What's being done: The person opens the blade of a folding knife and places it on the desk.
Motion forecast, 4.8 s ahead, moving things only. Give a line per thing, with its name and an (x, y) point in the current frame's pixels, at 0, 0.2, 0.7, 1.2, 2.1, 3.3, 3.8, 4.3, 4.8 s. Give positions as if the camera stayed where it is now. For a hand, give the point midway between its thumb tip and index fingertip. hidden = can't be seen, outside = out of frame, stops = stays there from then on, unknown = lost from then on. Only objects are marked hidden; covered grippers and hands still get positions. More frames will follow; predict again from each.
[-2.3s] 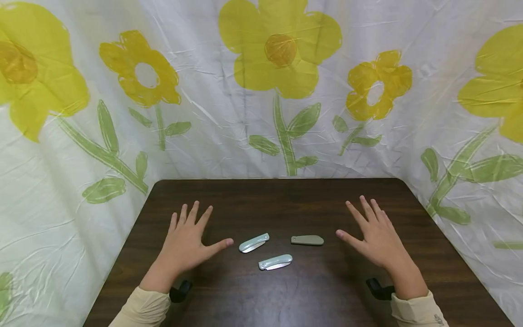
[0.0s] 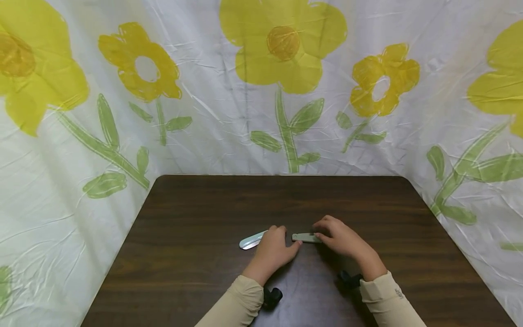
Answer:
olive green folding knife: (308, 238) (309, 237) (307, 238) (307, 241) (297, 228) (291, 223) stops
left hand: (290, 240) (292, 241) (294, 239) (294, 242) (294, 220) (290, 221) (289, 217) stops
right hand: (310, 232) (309, 234) (308, 237) (308, 241) (301, 236) (296, 224) (294, 220) stops

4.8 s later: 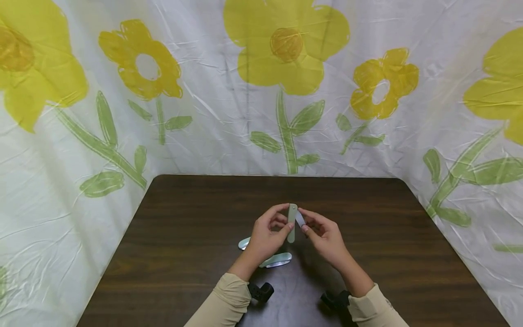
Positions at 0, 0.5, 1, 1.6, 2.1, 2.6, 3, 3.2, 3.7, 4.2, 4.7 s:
olive green folding knife: (292, 223) (287, 225) (284, 225) (283, 228) (281, 235) (280, 243) (279, 243) (277, 244) (276, 244) (276, 229) (273, 222)
left hand: (289, 216) (287, 218) (286, 219) (282, 225) (278, 232) (277, 239) (276, 240) (275, 242) (275, 244) (270, 229) (265, 223)
right hand: (297, 219) (299, 222) (301, 226) (300, 230) (300, 235) (298, 240) (299, 240) (299, 242) (300, 243) (298, 230) (292, 224)

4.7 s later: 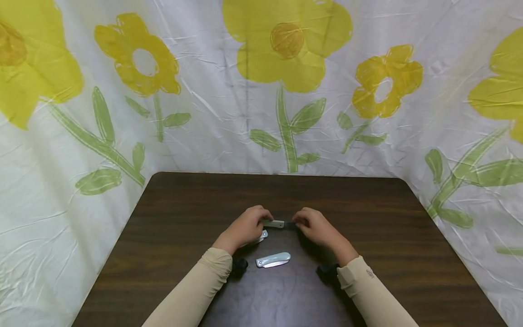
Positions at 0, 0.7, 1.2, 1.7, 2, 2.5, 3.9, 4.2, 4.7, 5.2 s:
light blue folding knife: (273, 260) (273, 260) (273, 260) (273, 260) (273, 260) (281, 259) (279, 252) (279, 245) (283, 234) (282, 232)
left hand: (264, 222) (262, 221) (263, 222) (275, 234) (279, 245) (279, 253) (283, 251) (283, 244) (282, 232) (281, 227)
right hand: (291, 223) (290, 225) (291, 226) (294, 232) (295, 240) (297, 244) (295, 244) (293, 239) (290, 233) (286, 228)

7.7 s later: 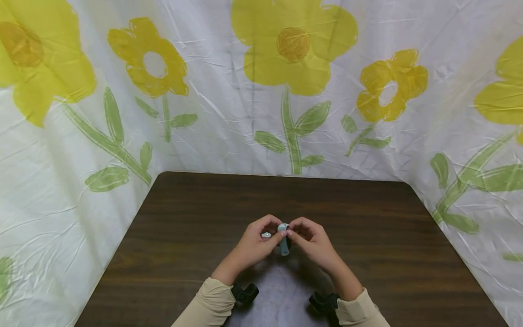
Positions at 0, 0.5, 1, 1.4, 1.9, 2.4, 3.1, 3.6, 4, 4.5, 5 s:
light blue folding knife: (284, 239) (284, 240) (282, 236) (280, 226) (272, 219) (271, 220) (269, 214) (264, 209) (262, 207) (262, 208) (270, 219)
left hand: (283, 231) (282, 232) (279, 228) (271, 219) (262, 212) (261, 213) (258, 209) (250, 204) (247, 202) (248, 202) (254, 216)
right hand: (285, 232) (285, 232) (290, 227) (303, 217) (303, 215) (300, 219) (305, 218) (304, 220) (300, 223) (299, 227) (305, 231)

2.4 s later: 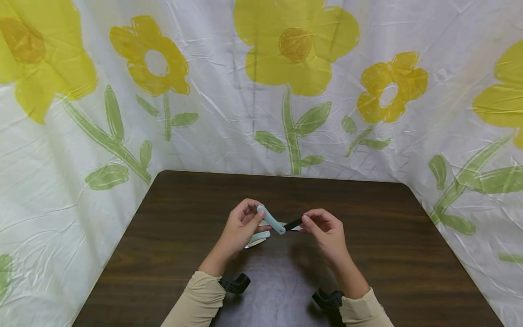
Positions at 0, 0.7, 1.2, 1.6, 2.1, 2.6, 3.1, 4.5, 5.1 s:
light blue folding knife: (271, 220) (270, 214) (265, 209) (262, 207) (263, 207) (270, 218) (269, 236) (268, 255) (269, 261)
left hand: (261, 212) (258, 208) (250, 203) (248, 202) (249, 201) (254, 215) (253, 235) (250, 256) (251, 262)
right hand: (300, 219) (305, 218) (304, 219) (300, 223) (299, 227) (304, 231) (304, 245) (302, 261) (304, 264)

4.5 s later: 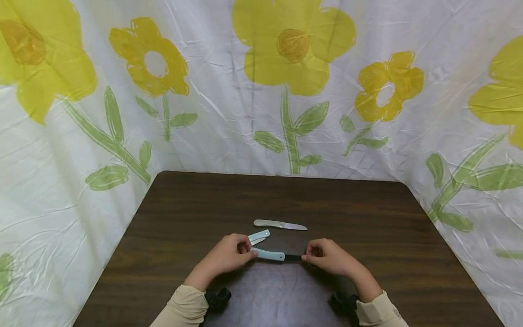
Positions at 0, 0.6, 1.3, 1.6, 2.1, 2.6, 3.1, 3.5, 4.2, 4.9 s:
left hand: (250, 255) (251, 261) (250, 258) (250, 258) (249, 244) (251, 234) (252, 236) (251, 238) (256, 232) (261, 232)
right hand: (302, 260) (303, 262) (304, 262) (304, 261) (302, 257) (300, 256) (299, 256) (297, 256) (290, 253) (283, 245)

